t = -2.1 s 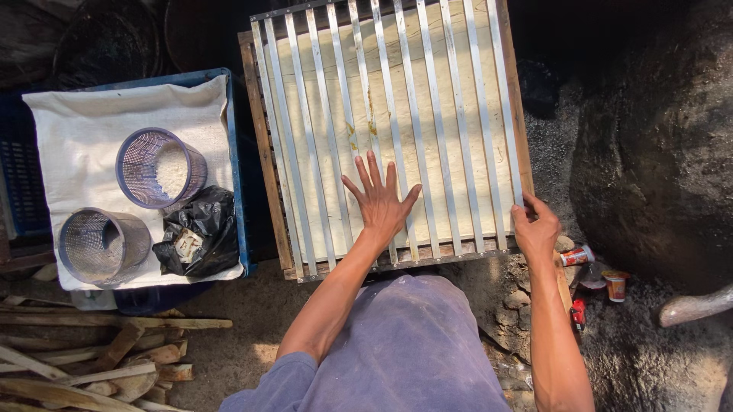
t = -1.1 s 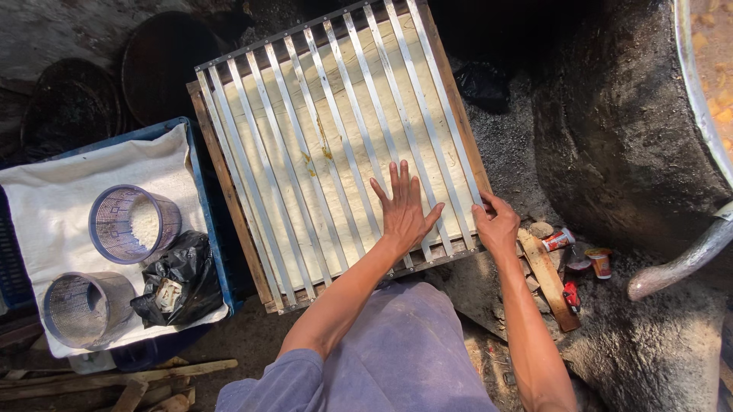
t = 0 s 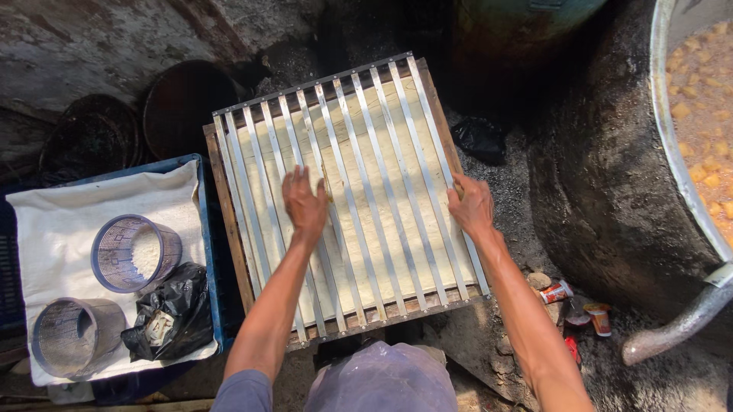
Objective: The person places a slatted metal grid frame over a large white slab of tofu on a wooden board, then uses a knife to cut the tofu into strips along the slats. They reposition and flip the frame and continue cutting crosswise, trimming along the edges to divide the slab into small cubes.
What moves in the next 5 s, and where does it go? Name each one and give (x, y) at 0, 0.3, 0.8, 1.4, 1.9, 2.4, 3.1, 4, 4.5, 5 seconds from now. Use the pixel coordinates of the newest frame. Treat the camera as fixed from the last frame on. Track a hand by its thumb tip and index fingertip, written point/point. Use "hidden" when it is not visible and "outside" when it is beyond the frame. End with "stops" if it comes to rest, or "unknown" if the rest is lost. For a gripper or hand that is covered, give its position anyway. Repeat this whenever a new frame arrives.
slatted metal grid frame: (347, 197) (346, 205) (362, 212) (370, 180) (347, 177) (364, 195) (364, 195) (364, 195) (379, 196) (380, 196)
wooden-handled knife: hidden hidden hidden hidden (86, 356) (106, 368) (137, 388) (249, 252) (257, 159) (266, 265)
left hand: (322, 180)/(305, 165) (241, 167)/(224, 164) (247, 172)/(232, 170) (292, 314)/(263, 303) (273, 314)/(258, 294) outside (146, 363)/(173, 350) (229, 232)/(252, 223) (274, 261)/(263, 253) (274, 262)/(269, 255)
right hand: (450, 190)/(454, 174) (418, 105)/(423, 89) (421, 105)/(429, 92) (427, 223)/(432, 209) (161, 340)/(160, 331) (141, 322)/(145, 311) outside/(146, 397) (252, 256)/(256, 236) (248, 156)/(249, 149) (268, 255)/(269, 250)

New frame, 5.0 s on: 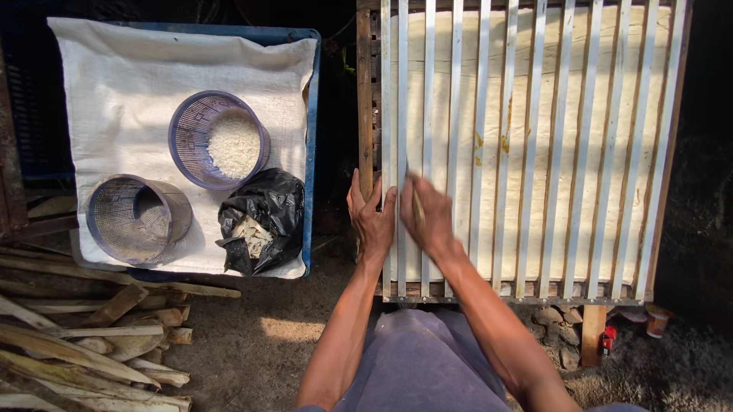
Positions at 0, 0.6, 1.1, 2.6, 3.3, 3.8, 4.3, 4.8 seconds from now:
slatted metal grid frame: (525, 143) (521, 141) (518, 140) (503, 142) (496, 142) (493, 146) (485, 145) (477, 150)
wooden-handled knife: (416, 200) (435, 38) (480, 243) (487, 136) (509, 92) (550, 60) (574, 306) (575, 210)
left hand: (397, 191)/(384, 180) (392, 189)/(379, 177) (393, 191)/(379, 179) (384, 191)/(370, 181) (383, 193)/(368, 182) (382, 193)/(365, 182) (381, 194)/(364, 182) (376, 195)/(359, 183)
right hand: (411, 187)/(408, 180) (433, 9)/(425, 19) (471, 224)/(459, 219) (484, 125)/(479, 122) (510, 78)/(504, 81) (552, 53)/(550, 42) (542, 286)/(530, 282) (558, 191)/(551, 186)

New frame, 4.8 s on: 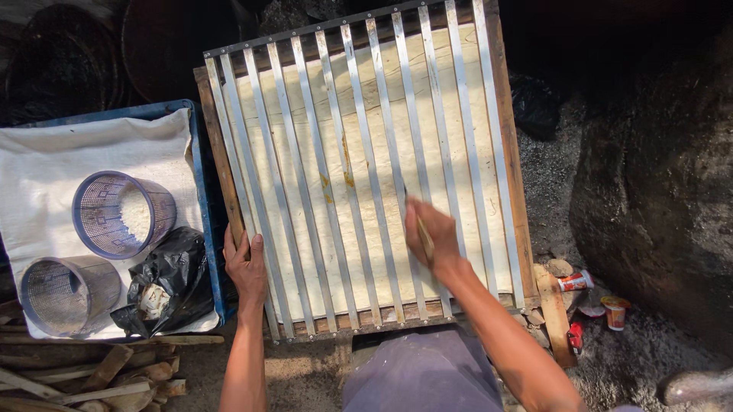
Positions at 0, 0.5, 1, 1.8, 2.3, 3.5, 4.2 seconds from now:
slatted metal grid frame: (366, 174) (358, 172) (359, 176) (353, 185) (344, 187) (380, 162) (378, 167)
wooden-handled knife: (420, 227) (408, 53) (485, 274) (511, 223) (508, 277) (534, 228) (527, 230)
left hand: (259, 237)/(250, 227) (257, 236)/(246, 228) (256, 240)/(245, 230) (253, 243)/(240, 235) (253, 244)/(241, 233) (269, 228)/(260, 217) (267, 229)/(261, 215)
right hand: (412, 209)/(408, 204) (401, 38)/(400, 37) (480, 253)/(471, 251) (509, 208)/(506, 199) (500, 255)/(497, 246) (520, 224)/(531, 230) (515, 221)/(530, 232)

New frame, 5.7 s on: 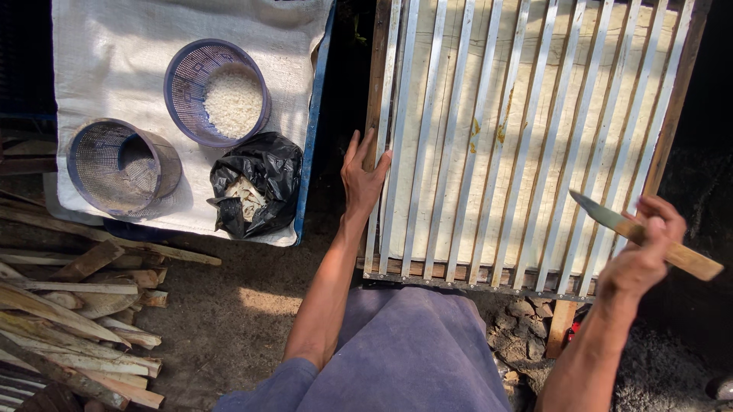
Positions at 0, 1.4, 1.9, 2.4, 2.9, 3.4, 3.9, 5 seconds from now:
slatted metal grid frame: (521, 135) (519, 136) (515, 147) (512, 140) (508, 144) (505, 146) (497, 143) (489, 149)
wooden-handled knife: (641, 233) (456, 10) (423, 316) (475, 9) (464, 284) (475, 151) (531, 60) (526, 155)
left hand: (389, 154)/(370, 132) (383, 151)/(371, 133) (381, 155)/(369, 137) (382, 145)/(367, 130) (378, 147)/(364, 132) (379, 149)/(365, 133) (388, 148)/(356, 129) (419, 167)/(393, 133)
right hand: (656, 224)/(640, 209) outside (420, 275)/(412, 266) outside/(470, 20) (458, 261)/(448, 258) (479, 139)/(474, 141) (529, 52)/(532, 40) (529, 137)/(526, 132)

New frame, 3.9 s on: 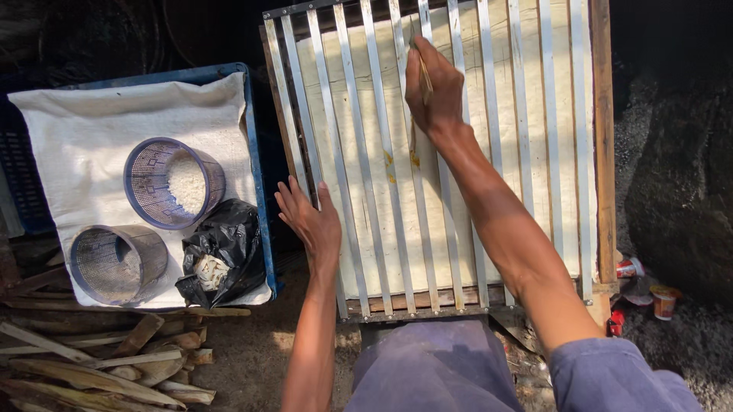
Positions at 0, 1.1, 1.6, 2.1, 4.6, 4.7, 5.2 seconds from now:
slatted metal grid frame: (435, 151) (430, 159) (429, 154) (421, 159) (401, 165) stops
wooden-handled knife: (423, 69) (452, 161) (480, 61) (510, 350) (564, 235) (598, 357) (619, 358)
left hand: (325, 186)/(294, 175) (359, 196)/(329, 170) (356, 189)/(326, 166) (344, 192)/(323, 170) (336, 196)/(313, 177) (338, 198)/(314, 178) (332, 196)/(311, 179)
right hand: (416, 63)/(417, 49) (448, 143)/(445, 138) (474, 55)/(474, 41) (499, 308)/(491, 297) (559, 217)/(557, 203) (580, 319)/(572, 310) unknown

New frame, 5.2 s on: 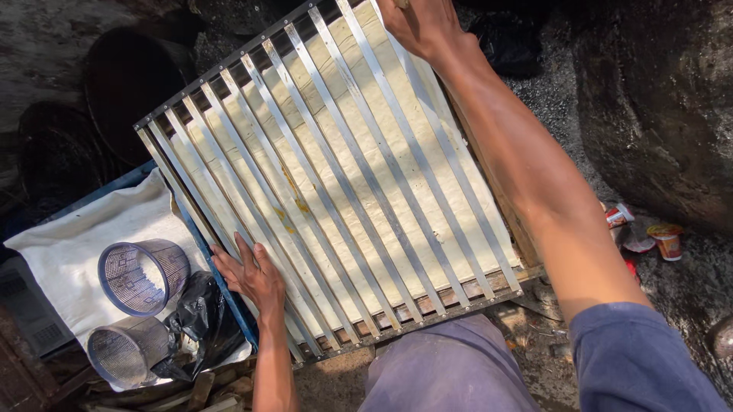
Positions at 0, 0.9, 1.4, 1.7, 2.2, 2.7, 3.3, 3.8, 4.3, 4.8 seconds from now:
slatted metal grid frame: (325, 189) (317, 194) (321, 207) (297, 272) (122, 292) (141, 287) (155, 293) (200, 335) (270, 221) (335, 186)
wooden-handled knife: (553, 338) (597, 328) (569, 326) outside (473, 221) (461, 208) (551, 145) (586, 128) (648, 98) (506, 131)
left hand: (257, 247)/(239, 235) (257, 251)/(234, 238) (235, 249)/(224, 257) (154, 357)/(156, 312) outside outside outside unknown

